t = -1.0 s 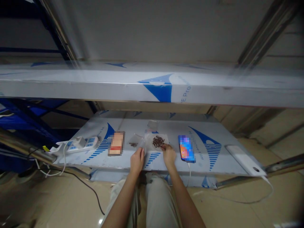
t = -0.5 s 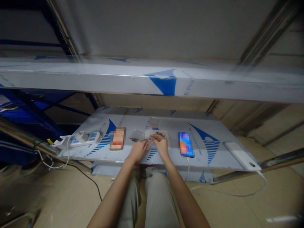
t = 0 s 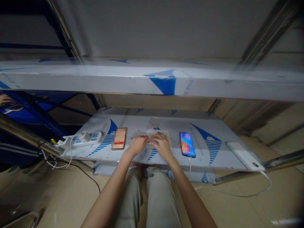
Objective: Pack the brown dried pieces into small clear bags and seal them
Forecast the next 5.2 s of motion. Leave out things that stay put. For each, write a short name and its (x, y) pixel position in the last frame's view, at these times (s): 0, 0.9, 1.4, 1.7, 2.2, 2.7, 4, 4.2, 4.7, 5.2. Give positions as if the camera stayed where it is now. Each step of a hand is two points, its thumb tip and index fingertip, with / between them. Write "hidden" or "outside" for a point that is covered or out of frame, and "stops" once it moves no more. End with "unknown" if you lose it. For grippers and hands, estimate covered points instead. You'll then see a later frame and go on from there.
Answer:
left hand: (148, 140)/(148, 142) (148, 145)/(150, 144) (149, 146)/(152, 144) (151, 147)/(153, 144) (150, 146)/(153, 144) (149, 145)/(152, 144) stops
right hand: (150, 143)/(150, 142) (153, 146)/(152, 145) (170, 142)/(170, 141) (168, 144)/(168, 144) (154, 141)/(153, 141) (170, 140)/(170, 141) (165, 141)/(164, 142) (165, 140)/(165, 141) (153, 138)/(152, 139) (161, 138)/(161, 138)

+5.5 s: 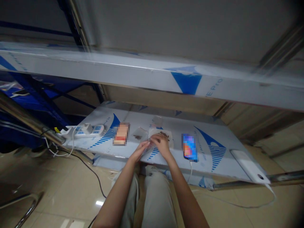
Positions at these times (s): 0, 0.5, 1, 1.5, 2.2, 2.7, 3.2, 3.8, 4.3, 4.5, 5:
small clear zip bag: (147, 149) (144, 153) (143, 157) (145, 155) (145, 158) (144, 156) (139, 135) (139, 134) stops
small clear zip bag: hidden hidden hidden hidden hidden hidden (156, 121) (156, 121) (143, 144) (140, 150) (143, 157)
left hand: (150, 142)/(153, 143) (143, 144)/(150, 147) (140, 149)/(140, 148) (141, 147)/(141, 147) (143, 151)/(143, 150) (143, 148)/(143, 148) (139, 129)/(137, 120) (140, 136)/(140, 128) (145, 142)/(146, 142) (142, 146)/(145, 147) (143, 149)/(143, 153)
right hand: (152, 138)/(150, 139) (147, 150)/(147, 150) (146, 152)/(145, 149) (150, 148)/(154, 144) (146, 151)/(146, 150) (145, 149)/(145, 149) (144, 129)/(142, 129) (159, 126)/(158, 127) (147, 144)/(144, 138) (144, 149)/(142, 141) (143, 152)/(142, 149)

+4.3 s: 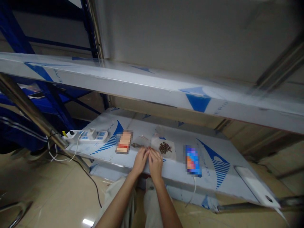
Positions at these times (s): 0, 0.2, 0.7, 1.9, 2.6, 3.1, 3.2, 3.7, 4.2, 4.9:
small clear zip bag: (147, 154) (145, 161) (146, 168) (148, 169) (154, 164) (158, 153) (158, 152) (158, 151) (155, 150) (155, 149)
left hand: (149, 152)/(150, 152) (146, 156)/(148, 157) (147, 159)/(147, 164) (149, 160)/(148, 165) (158, 168)/(158, 154) (162, 157)/(160, 146) (162, 155)/(159, 145) (161, 154)/(158, 146) (158, 152)/(155, 145) (158, 152)/(155, 145)
right hand: (150, 154)/(148, 147) (148, 159)/(146, 151) (147, 163)/(145, 159) (152, 161)/(148, 160) (157, 158)/(156, 155) (173, 150)/(172, 148) (172, 150)/(172, 149) (165, 145)/(165, 145) (165, 152)/(163, 153) (162, 144)/(161, 145)

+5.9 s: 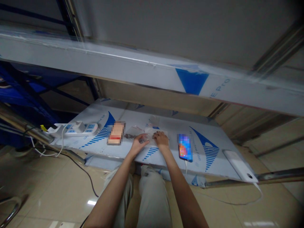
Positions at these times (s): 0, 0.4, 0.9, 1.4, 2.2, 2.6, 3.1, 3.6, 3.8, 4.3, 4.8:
small clear zip bag: (145, 140) (145, 140) (146, 141) (147, 141) (146, 141) (143, 147) (140, 158) (142, 157) (142, 158) (140, 159) (137, 153)
left hand: (148, 141)/(146, 135) (148, 142)/(147, 135) (149, 143)/(147, 137) (150, 143)/(148, 136) (150, 143)/(147, 136) (143, 143)/(142, 137) (137, 148)/(136, 146) (140, 149)/(139, 149) (141, 149)/(142, 150) (141, 151)/(140, 150) (136, 146)/(138, 146)
right hand: (155, 137)/(154, 137) (155, 136)/(155, 137) (155, 142)/(156, 143) (158, 136)/(158, 135) (150, 138)/(148, 138) (148, 143)/(147, 145) (144, 151)/(145, 148) (147, 149)/(148, 149) (146, 150)/(148, 147) (143, 152)/(143, 152) (140, 148)/(139, 147)

